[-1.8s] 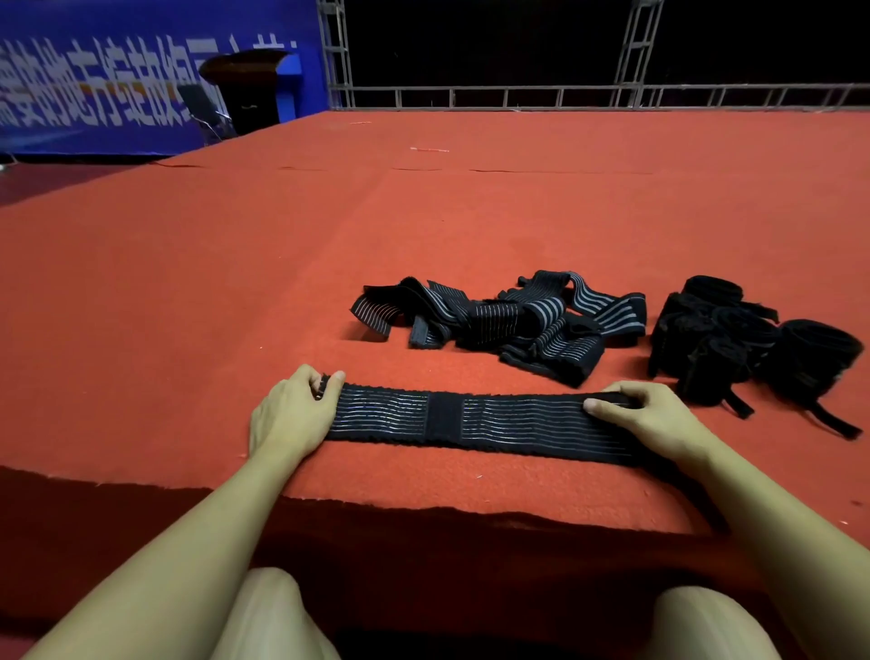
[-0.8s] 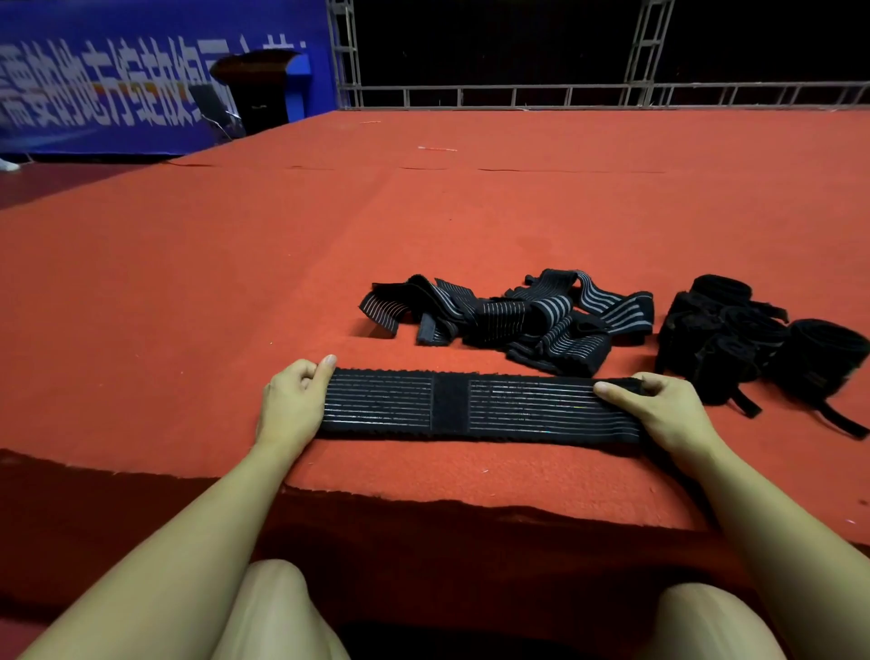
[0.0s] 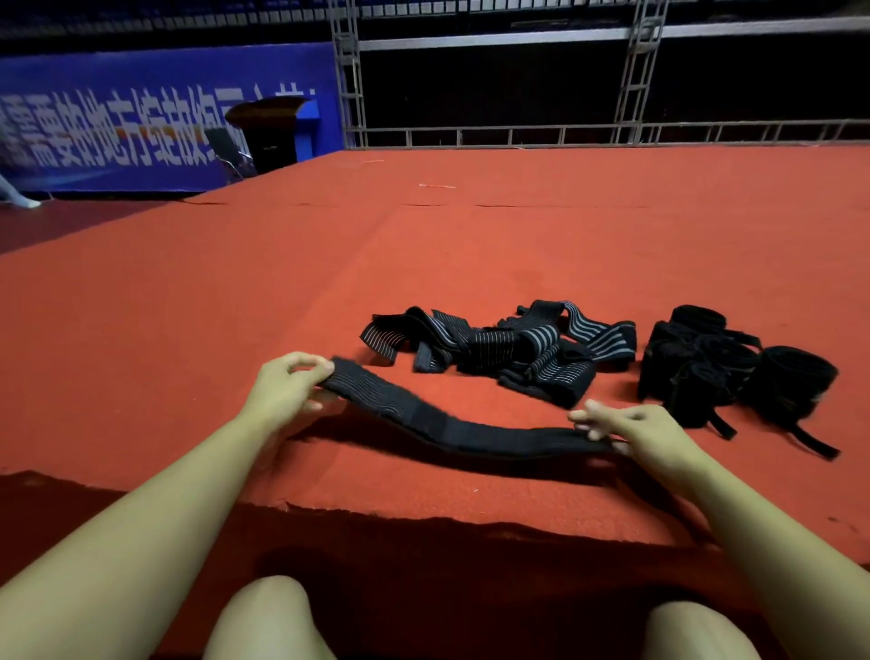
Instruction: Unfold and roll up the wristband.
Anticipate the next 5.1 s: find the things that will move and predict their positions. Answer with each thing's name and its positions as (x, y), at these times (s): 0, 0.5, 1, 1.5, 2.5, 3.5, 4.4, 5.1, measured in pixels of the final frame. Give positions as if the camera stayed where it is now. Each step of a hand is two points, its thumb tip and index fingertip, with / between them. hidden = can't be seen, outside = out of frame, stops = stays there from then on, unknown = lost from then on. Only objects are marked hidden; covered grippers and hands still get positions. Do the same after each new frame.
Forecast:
black striped wristband: (459, 434) (445, 410) (480, 378) (489, 395) (486, 398) stops
left hand: (330, 362)/(330, 369) (376, 300)/(372, 298) (470, 259)/(470, 259) (477, 379)/(485, 374) (478, 440)/(477, 435) (482, 478)/(485, 466) (486, 482)/(488, 468) (479, 461)/(479, 462)
right hand: (586, 403)/(581, 437) (563, 454)/(540, 457) (533, 403)/(518, 448) (503, 432)/(507, 444) (505, 437)/(512, 454) (489, 456)/(501, 473) (498, 467)/(503, 475) (498, 464)/(510, 473)

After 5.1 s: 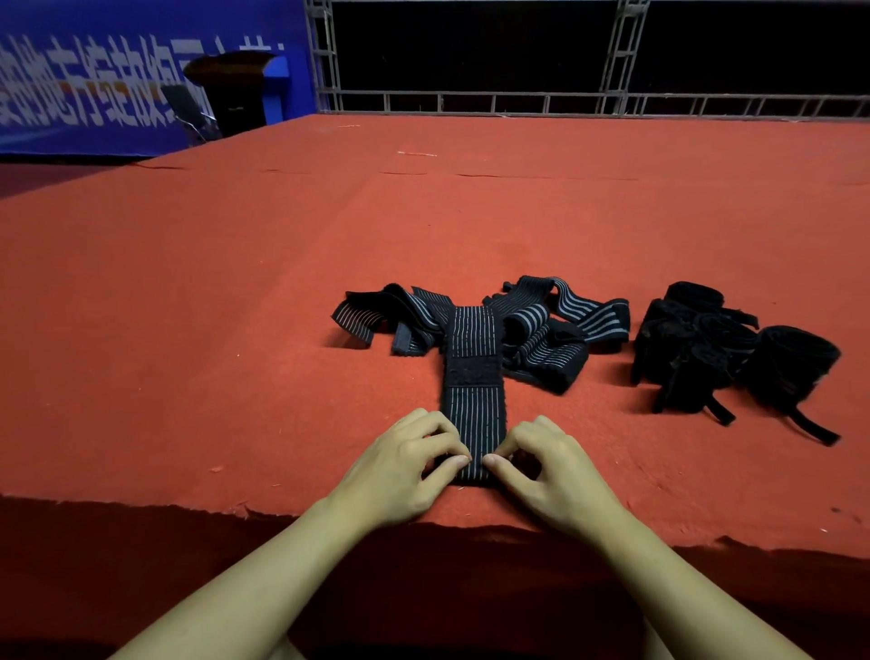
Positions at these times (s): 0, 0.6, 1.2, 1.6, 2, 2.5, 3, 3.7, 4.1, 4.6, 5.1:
black striped wristband: (474, 391) (473, 391) (473, 391) (476, 397) (476, 396) (473, 404) (474, 404) (471, 408) (472, 407) (465, 414) (466, 413)
left hand: (466, 455)/(465, 455) (465, 452)/(467, 446) (468, 456)/(469, 439) (470, 456)/(466, 443) (465, 454)/(470, 432) (467, 450)/(474, 428) (468, 448)/(471, 427) (463, 444)/(469, 433) (466, 452)/(467, 426) (464, 449)/(464, 424) (466, 457)/(469, 419)
right hand: (486, 459)/(500, 468) (492, 449)/(501, 447) (487, 458)/(491, 441) (494, 455)/(499, 450) (495, 442)/(499, 445) (495, 445)/(495, 439) (490, 445)/(487, 431) (497, 439)/(496, 439) (492, 459)/(488, 428) (498, 442)/(493, 431) (492, 446)/(488, 411)

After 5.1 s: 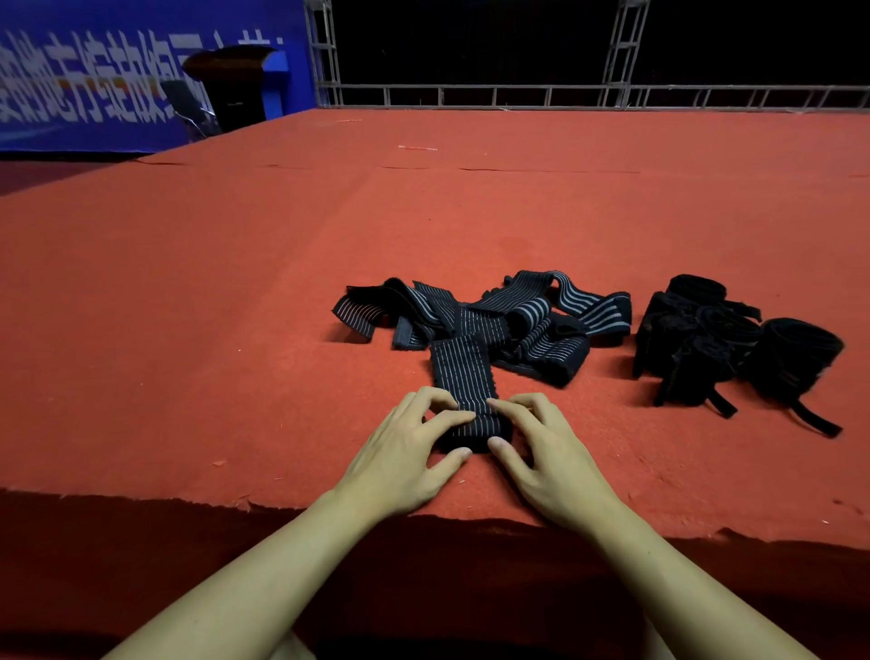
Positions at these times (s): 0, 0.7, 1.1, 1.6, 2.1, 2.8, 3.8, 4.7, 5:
black striped wristband: (466, 406) (470, 416) (472, 425) (469, 428) (472, 426) (470, 447) (471, 441) (480, 419) (500, 411)
left hand: (467, 450)/(470, 412) (464, 441)/(466, 413) (467, 445)/(470, 417) (471, 459)/(475, 421) (468, 441)/(470, 404) (474, 454)/(469, 427) (466, 441)/(469, 420) (472, 439)/(468, 411) (455, 404)/(442, 375)
right hand: (493, 439)/(489, 404) (487, 443)/(484, 414) (491, 435)/(482, 426) (492, 423)/(483, 422) (486, 449)/(483, 414) (495, 425)/(483, 438) (481, 466)/(479, 415) (500, 438)/(496, 417) (510, 431)/(517, 396)

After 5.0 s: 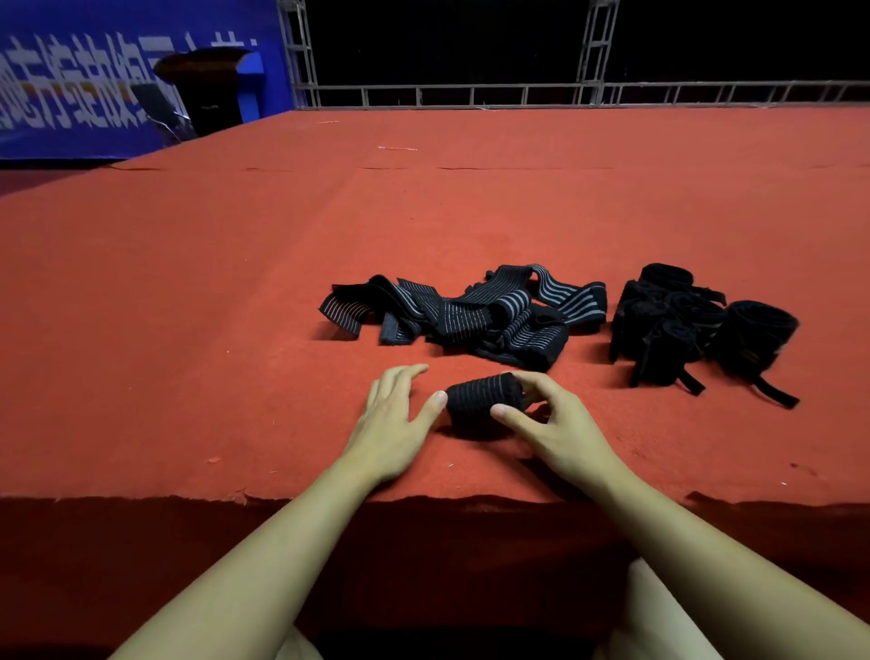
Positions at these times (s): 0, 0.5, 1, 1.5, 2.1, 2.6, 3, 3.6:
black striped wristband: (484, 396) (755, 351) (742, 346) (723, 342) (731, 350) stops
black striped wristband: (527, 339) (527, 339) (527, 339) (527, 339) (527, 339) (522, 342) (502, 302) (481, 314)
left hand: (442, 392)/(428, 366) (451, 392)/(418, 372) (451, 394)/(417, 373) (453, 394)/(419, 372) (453, 392)/(419, 371) (452, 391)/(421, 372) (418, 311)/(438, 320) (445, 248)/(465, 271)
right hand: (495, 415)/(500, 382) (728, 360)/(751, 339) (720, 333)/(759, 326) (688, 300)/(720, 307) (518, 353)/(543, 336) (520, 315)/(530, 336) (500, 259)/(482, 258) (473, 256)/(470, 275)

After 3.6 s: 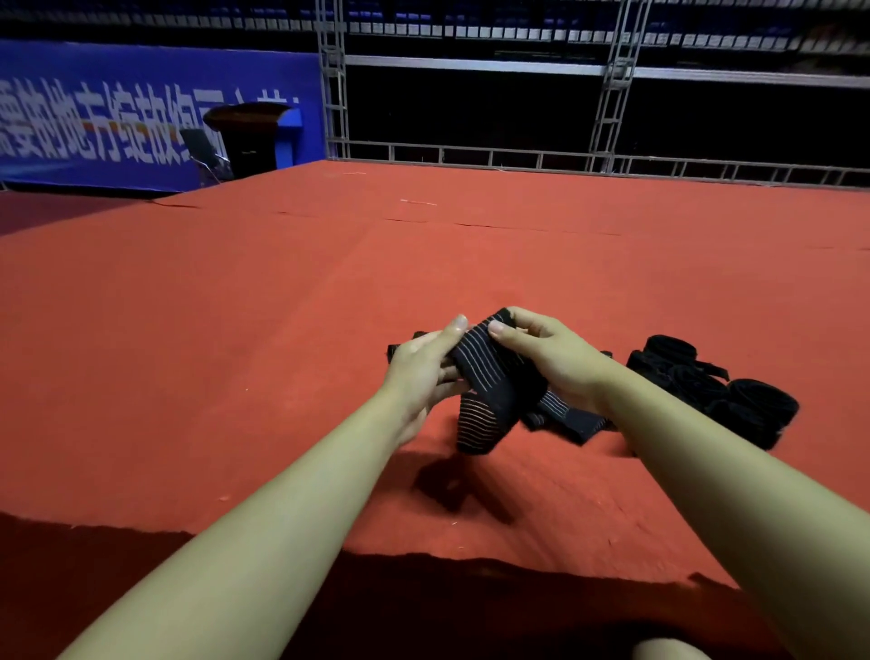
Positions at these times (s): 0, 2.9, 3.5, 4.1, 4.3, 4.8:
black striped wristband: (492, 381) (511, 484) (499, 486) (457, 453) (425, 446) (449, 476)
left hand: (462, 317)/(480, 338) (477, 425)/(498, 430) (424, 382)/(428, 406) (373, 394)/(366, 375) (320, 408)/(309, 393) (352, 424)/(341, 405)
right hand: (488, 327)/(484, 343) (516, 412)/(473, 396) (486, 392)/(510, 448) (441, 448)/(442, 445) (488, 451)/(505, 461) (496, 437)/(503, 434)

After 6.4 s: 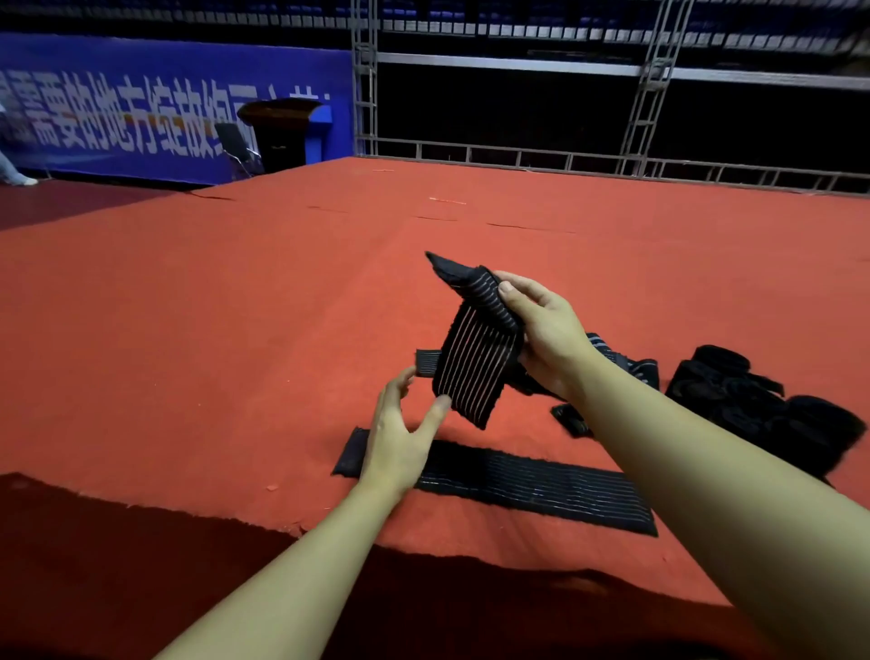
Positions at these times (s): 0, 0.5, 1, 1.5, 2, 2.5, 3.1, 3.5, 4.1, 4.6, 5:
black striped wristband: (478, 333) (541, 390) (508, 440) (530, 431) (481, 465) (478, 473) (476, 472) (482, 473) (482, 470) (483, 469) (479, 442)
left hand: (448, 399)/(419, 370) (460, 346)/(459, 365) (479, 368)/(486, 382) (404, 347)/(406, 359) (361, 418)/(356, 426) (352, 431)/(353, 439) (358, 421)/(346, 440) (366, 406)/(345, 440) (356, 407)/(343, 449) (352, 413)/(358, 426) (355, 380)/(356, 371)
right hand: (499, 290)/(488, 281) (537, 338)/(525, 378) (565, 355)/(545, 380) (537, 439)/(539, 445) (593, 462)/(609, 475) (587, 469)/(606, 481) (597, 453)/(614, 474) (596, 467)/(617, 481) (610, 455)/(617, 468) (625, 460)/(636, 457) (617, 454)/(615, 436)

